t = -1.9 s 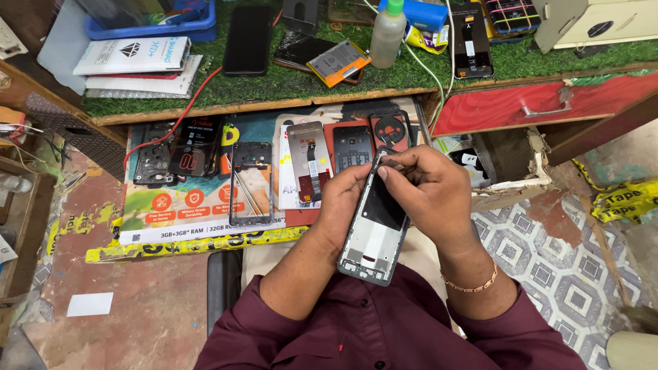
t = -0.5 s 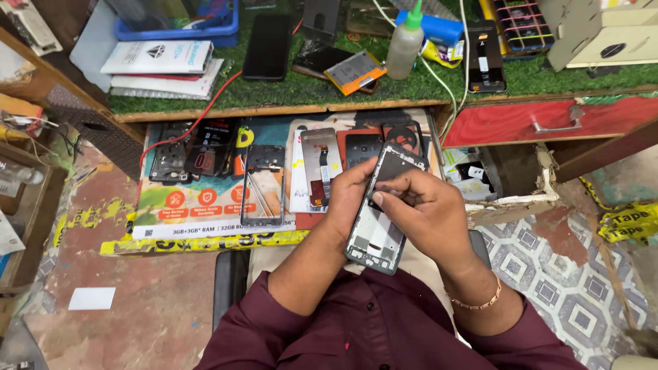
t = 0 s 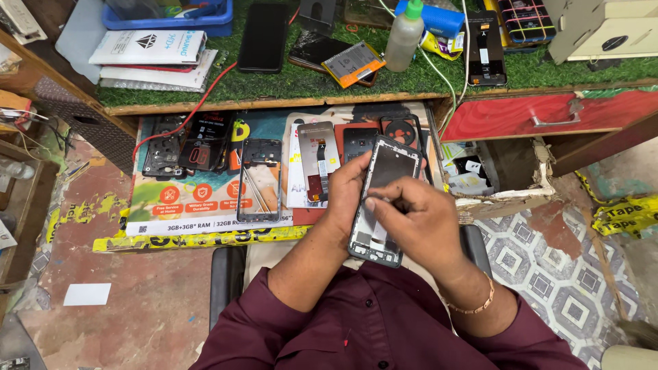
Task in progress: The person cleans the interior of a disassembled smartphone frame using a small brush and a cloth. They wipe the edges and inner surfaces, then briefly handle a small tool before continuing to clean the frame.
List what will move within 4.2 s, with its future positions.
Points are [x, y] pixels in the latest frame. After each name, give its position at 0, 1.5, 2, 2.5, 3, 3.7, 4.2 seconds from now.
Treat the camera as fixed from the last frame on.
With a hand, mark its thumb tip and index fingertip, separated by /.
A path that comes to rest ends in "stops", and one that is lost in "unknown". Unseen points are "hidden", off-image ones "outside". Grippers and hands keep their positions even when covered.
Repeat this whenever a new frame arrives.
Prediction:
black and silver smartphone frame: [386, 201] [385, 193] [389, 183] [390, 181] [390, 176] stops
small flat metal blade: [378, 195] [376, 199] [380, 190] [384, 187] [380, 193] [379, 196] [373, 214]
left hand: [369, 149]/[406, 152] [364, 147]/[395, 142] [369, 155]/[402, 158] [365, 153]/[400, 154] [362, 149]/[409, 149] stops
right hand: [372, 205]/[378, 202] [368, 209]/[371, 203] [377, 201]/[379, 178] [377, 194]/[381, 184] [376, 197]/[381, 186] [373, 204]/[379, 193] [366, 216]/[370, 207]

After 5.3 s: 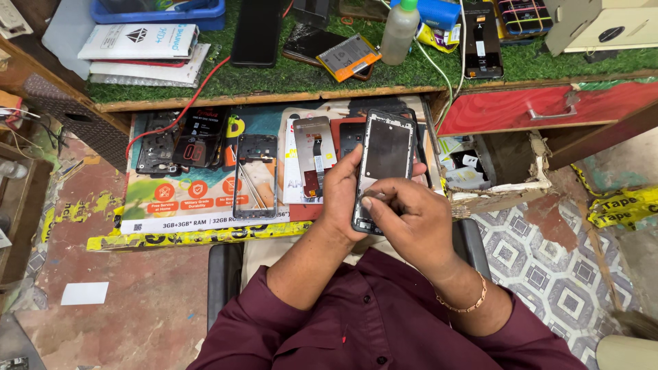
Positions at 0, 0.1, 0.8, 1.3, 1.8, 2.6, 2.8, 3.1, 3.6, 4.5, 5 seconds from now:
black and silver smartphone frame: [385, 173] [382, 172] [384, 173] [389, 177] [379, 167] [388, 188] [383, 192] [383, 197] [380, 199] [390, 193] [390, 197]
left hand: [357, 145]/[404, 145] [356, 143]/[407, 149] [361, 143]/[407, 147] [370, 150]/[410, 156] [357, 139]/[408, 149] [373, 149]/[415, 164] [371, 150]/[410, 159] [377, 153]/[417, 163] [376, 154]/[415, 164] [384, 163]/[408, 156] [381, 162]/[410, 163]
right hand: [368, 200]/[372, 192] [365, 210]/[367, 200] [368, 207]/[370, 201] [369, 230]/[366, 227] [370, 254]/[366, 246] [411, 134]/[416, 127] [403, 152]/[406, 143] [410, 152]/[413, 143] [413, 150]/[416, 142] [412, 147]/[416, 138] [413, 149]/[420, 144]

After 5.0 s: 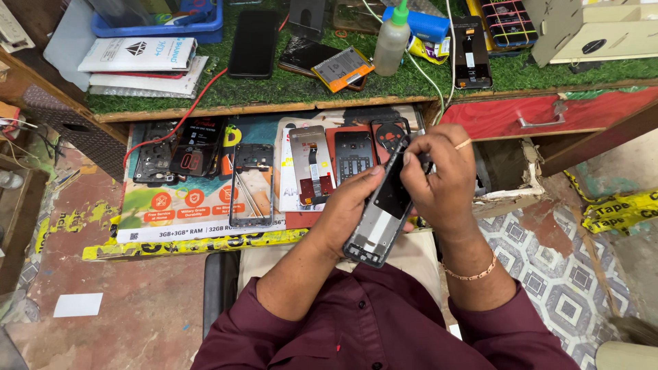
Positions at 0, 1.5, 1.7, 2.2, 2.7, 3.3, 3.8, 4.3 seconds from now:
black and silver smartphone frame: [386, 203] [368, 176] [365, 176] [368, 177] [371, 182] [364, 175] stops
small flat metal blade: hidden hidden [365, 185] [355, 195] [357, 196] [360, 191] [372, 195] [384, 199]
left hand: [376, 169]/[404, 169] [345, 149]/[369, 150] [341, 147]/[369, 148] [343, 149]/[378, 150] [348, 153]/[376, 153] [340, 152]/[369, 147] [346, 154]/[366, 154] [340, 144]/[384, 144]
right hand: [406, 156]/[413, 151] [353, 206]/[357, 195] [364, 205]/[360, 197] [360, 208]/[356, 197] [363, 212]/[360, 202] [352, 208]/[353, 194] [355, 205]/[359, 194] [394, 203]/[390, 210]

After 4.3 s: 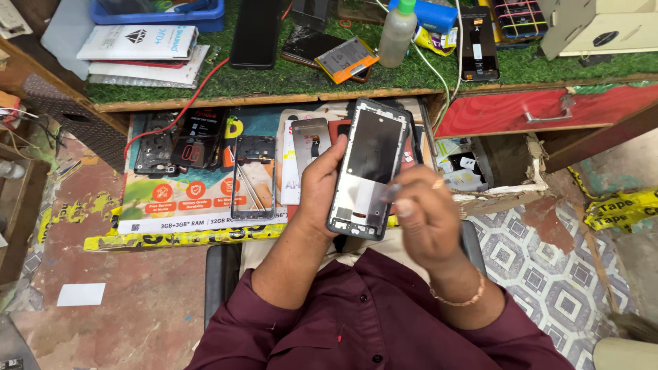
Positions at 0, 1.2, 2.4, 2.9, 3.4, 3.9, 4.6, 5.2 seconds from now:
black and silver smartphone frame: [368, 171] [383, 192] [378, 191] [376, 185] [379, 200] [386, 203] [388, 205] [384, 192]
small flat metal blade: [389, 192] [467, 160] hidden hidden [458, 187] hidden hidden hidden
left hand: [343, 136]/[389, 136] [352, 148]/[411, 148] [360, 156]/[393, 149] [356, 149]/[405, 159] [352, 149]/[411, 158] [367, 158]/[414, 158] [370, 164]/[406, 145] [365, 156]/[393, 155]
right hand: [399, 197]/[394, 204] [464, 152]/[469, 170] [360, 218]/[358, 213] [332, 251]/[325, 241] [459, 193]/[470, 185] [421, 161]/[428, 152] [414, 142]/[419, 133] [389, 160]/[390, 148]

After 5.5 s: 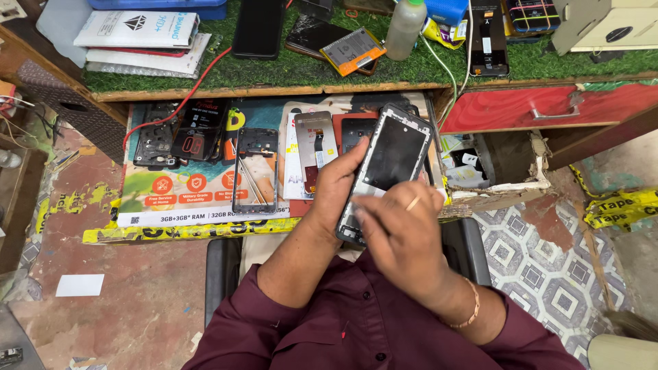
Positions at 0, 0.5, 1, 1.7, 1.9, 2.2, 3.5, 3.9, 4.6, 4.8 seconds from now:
black and silver smartphone frame: [385, 177] [389, 179] [386, 170] [393, 189] [391, 183] [393, 185] [390, 183] [393, 184] [386, 176] [386, 176]
small flat metal blade: hidden hidden [356, 240] [457, 207] [393, 217] [380, 198] hidden [382, 202] stops
left hand: [362, 138]/[399, 143] [363, 137]/[397, 148] [358, 132]/[416, 140] [360, 136]/[423, 151] [359, 141]/[404, 142] [360, 146]/[391, 139] [363, 152]/[406, 153] [363, 148]/[396, 153] [350, 144]/[394, 137] [348, 144]/[395, 136]
right hand: [359, 216]/[357, 201] [370, 215]/[363, 199] [362, 251]/[351, 236] [448, 210]/[480, 193] [398, 224]/[402, 212] [383, 211]/[395, 200] [370, 219]/[376, 210] [378, 208]/[385, 197] [372, 209]/[379, 203] [372, 207]/[378, 199]

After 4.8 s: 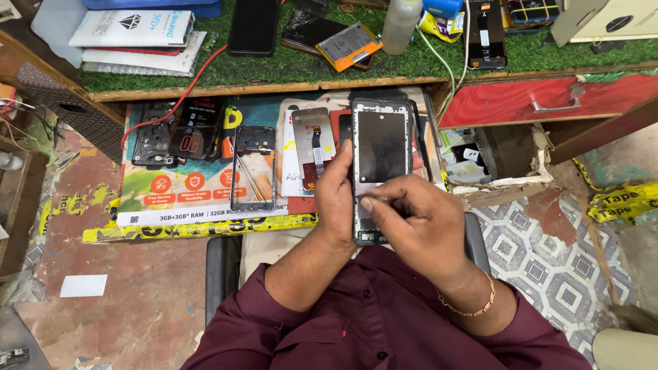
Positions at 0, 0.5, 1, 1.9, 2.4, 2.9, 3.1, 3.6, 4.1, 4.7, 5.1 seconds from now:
black and silver smartphone frame: [382, 173] [384, 175] [384, 175] [382, 175] [383, 175] [384, 176] [384, 174] [385, 174] [387, 183] [395, 190] [395, 155]
small flat metal blade: [374, 196] [372, 195] [371, 208] [366, 216] [371, 198] [370, 209] [370, 215] [362, 235] [403, 218] [470, 189] hidden
left hand: [344, 141]/[391, 132] [350, 143]/[395, 135] [349, 139]/[398, 135] [352, 139]/[401, 141] [354, 141]/[401, 145] [357, 142]/[402, 143] [357, 139]/[403, 142] [361, 141]/[409, 148] [361, 141]/[398, 143] [368, 138]/[426, 147] [349, 121]/[405, 117]
right hand: [369, 204]/[375, 196] [369, 208]/[376, 199] [366, 217]/[375, 211] [364, 220]/[373, 213] [366, 212]/[374, 205] [366, 216]/[374, 211] [364, 220]/[374, 215] [363, 238]/[367, 230] [398, 204]/[401, 188] [427, 220]/[437, 212] [408, 195]/[398, 179]

